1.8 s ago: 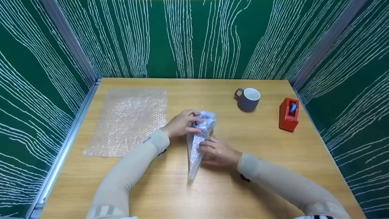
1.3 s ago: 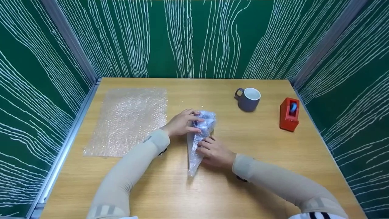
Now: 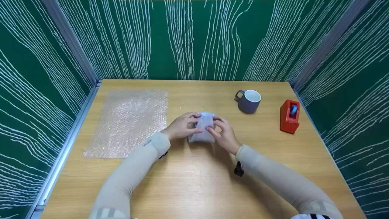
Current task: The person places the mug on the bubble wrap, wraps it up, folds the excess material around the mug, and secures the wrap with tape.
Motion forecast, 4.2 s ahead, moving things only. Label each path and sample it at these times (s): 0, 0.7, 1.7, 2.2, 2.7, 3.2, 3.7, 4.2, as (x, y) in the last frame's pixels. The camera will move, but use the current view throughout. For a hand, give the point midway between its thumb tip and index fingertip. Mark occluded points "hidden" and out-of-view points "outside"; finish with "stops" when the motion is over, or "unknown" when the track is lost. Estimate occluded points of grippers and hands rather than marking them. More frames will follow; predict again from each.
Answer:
right hand: (217, 128) (217, 121) (216, 116) (224, 113) (239, 111) (250, 110) (258, 108) (266, 106)

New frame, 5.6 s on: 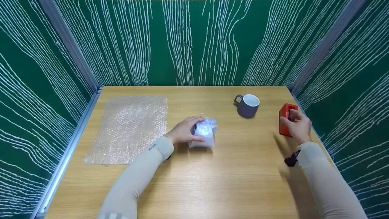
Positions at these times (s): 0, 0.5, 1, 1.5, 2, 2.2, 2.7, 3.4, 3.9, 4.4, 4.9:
strip of clear tape: hidden hidden hidden hidden hidden hidden hidden (294, 125) (294, 130) (293, 133) (292, 133)
right hand: (293, 112) (298, 116) (299, 120) (296, 122) (294, 122) (298, 121) (304, 119) (302, 127) (301, 131) (301, 136) (303, 136)

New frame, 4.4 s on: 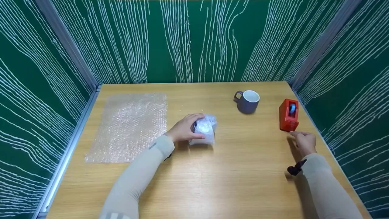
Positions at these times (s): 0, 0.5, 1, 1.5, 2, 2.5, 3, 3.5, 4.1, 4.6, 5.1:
strip of clear tape: (293, 128) (292, 129) (293, 124) (293, 122) (292, 122) (293, 123) (292, 123) (280, 114) (263, 109) (248, 108) (233, 111)
right hand: (301, 131) (303, 131) (301, 123) (300, 121) (299, 122) (299, 122) (298, 123) (287, 111) (269, 106) (255, 105) (240, 108)

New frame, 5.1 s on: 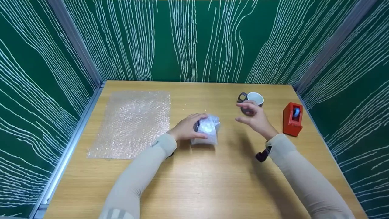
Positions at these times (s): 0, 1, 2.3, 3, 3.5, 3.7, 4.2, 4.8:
strip of clear tape: (237, 113) (212, 119) (214, 121) (213, 121) hidden hidden hidden hidden
right hand: (244, 110) (219, 117) (228, 117) (227, 114) (221, 120) stops

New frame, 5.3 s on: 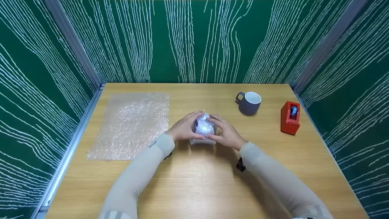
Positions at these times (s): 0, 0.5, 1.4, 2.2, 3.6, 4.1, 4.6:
mug wrapped in bubble wrap: (204, 129) (203, 128) (209, 111) (212, 99) (215, 94) stops
left hand: (213, 124) (205, 123) (187, 127) (174, 128) (138, 130) (133, 136) (133, 140)
right hand: (213, 126) (211, 126) (218, 109) (223, 96) (194, 108) (176, 128) (167, 141)

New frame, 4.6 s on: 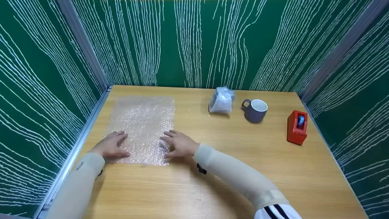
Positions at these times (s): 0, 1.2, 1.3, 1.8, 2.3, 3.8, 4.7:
clear bubble wrap sheet: (139, 128) (153, 135) (154, 136) (163, 141) (172, 145) (187, 149) (189, 153)
left hand: (137, 143) (144, 143) (145, 141) (152, 140) (166, 141) (166, 126) (166, 124)
right hand: (170, 146) (175, 154) (178, 154) (190, 159) (203, 163) (236, 152) (246, 153)

